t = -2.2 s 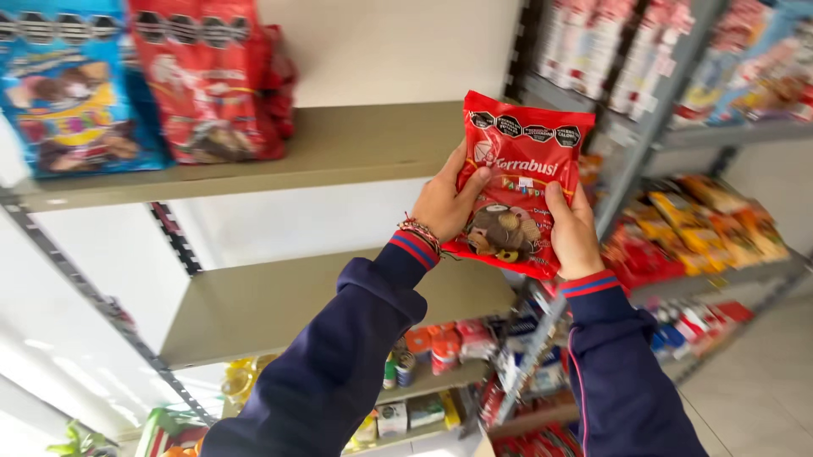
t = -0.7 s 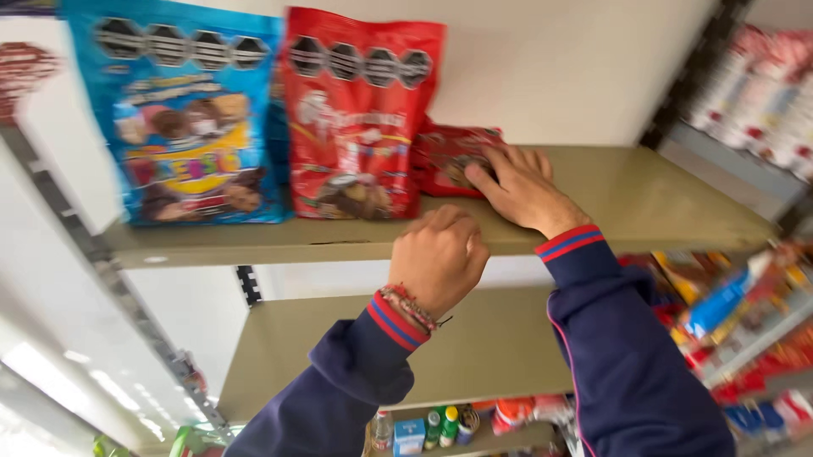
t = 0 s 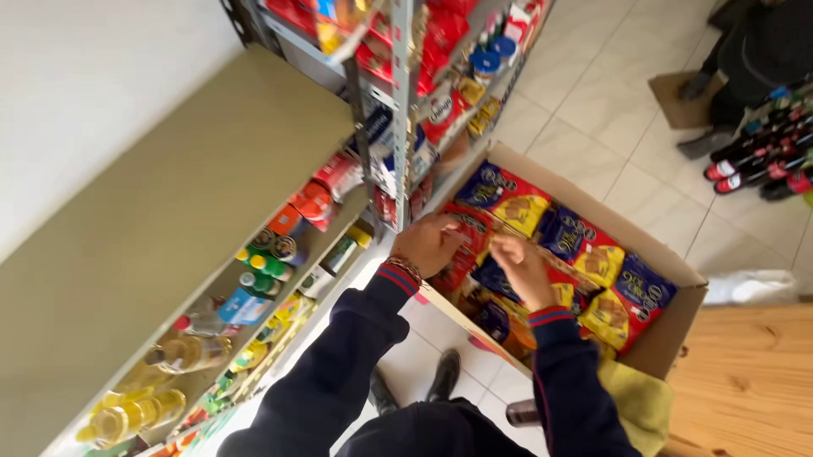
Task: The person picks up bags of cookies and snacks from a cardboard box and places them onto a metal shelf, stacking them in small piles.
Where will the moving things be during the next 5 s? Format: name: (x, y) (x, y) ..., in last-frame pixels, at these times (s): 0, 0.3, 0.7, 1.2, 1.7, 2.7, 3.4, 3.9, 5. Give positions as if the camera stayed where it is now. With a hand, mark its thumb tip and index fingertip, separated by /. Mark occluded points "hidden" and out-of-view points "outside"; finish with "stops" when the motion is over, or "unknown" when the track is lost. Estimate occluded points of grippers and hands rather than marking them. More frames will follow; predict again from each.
red Terrabusi cookie bag: (462, 241) (462, 241) (470, 240) (510, 248) (521, 222) outside outside hidden hidden
left hand: (460, 236)/(458, 228) (450, 268)/(446, 265) (446, 270)/(443, 266) (501, 260)/(473, 248) (494, 260)/(477, 199) unknown
right hand: (492, 247)/(496, 236) (452, 260)/(459, 270) (454, 258)/(463, 259) (503, 284)/(503, 263) (521, 234)/(518, 215) unknown

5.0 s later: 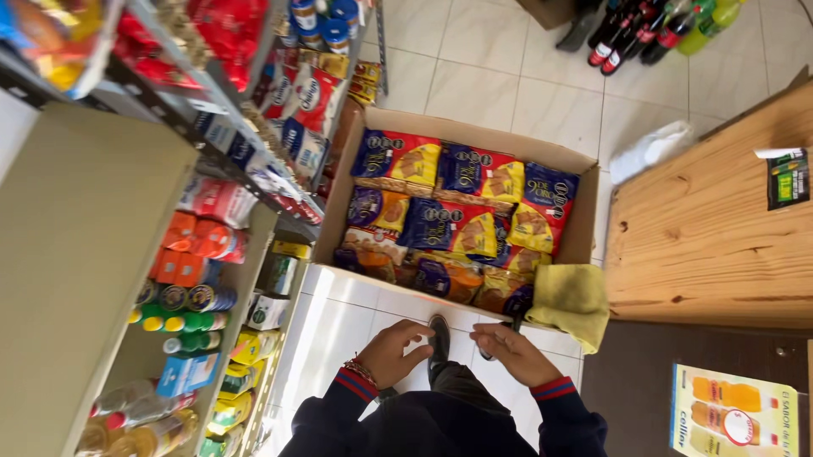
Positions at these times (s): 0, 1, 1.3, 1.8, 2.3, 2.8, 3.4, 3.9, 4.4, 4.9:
blue, red and yellow 9 de Oro biscuit bags: (448, 228) (448, 228) (448, 228) (448, 228) (448, 228) (441, 220) (438, 232) (446, 235) (438, 241) (443, 233)
blue, red and yellow 9 de Oro biscuit bag: (499, 241) (499, 241) (499, 241) (506, 248) (514, 256) hidden hidden hidden hidden hidden
left hand: (431, 348)/(435, 336) (446, 299)/(439, 302) (441, 297)/(437, 300) (442, 296)/(438, 299) (441, 286)/(437, 289) (454, 264)/(432, 268) (448, 241)/(438, 261) (442, 246)/(436, 265) (438, 251)/(432, 270) (446, 248)/(435, 270)
right hand: (482, 340)/(472, 328) (509, 287)/(520, 261) (510, 285)/(516, 252) (515, 276)/(515, 257) (537, 267)/(533, 261) (458, 235)/(460, 228) (456, 237)/(466, 220) (604, 305)/(562, 313) (589, 298)/(580, 301) (487, 241)/(492, 230)

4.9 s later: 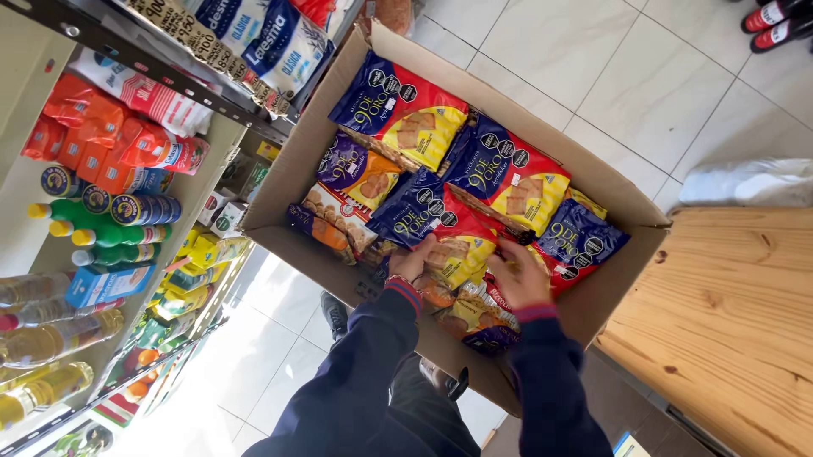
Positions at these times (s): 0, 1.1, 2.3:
blue, red and yellow 9 de Oro biscuit bags: (436, 226) (443, 260) (275, 127)
left hand: (435, 242)/(417, 254) (432, 271)/(407, 222) (131, 206)/(118, 96)
right hand: (487, 256)/(500, 240) (448, 247)/(452, 243) (336, 105)/(300, 79)

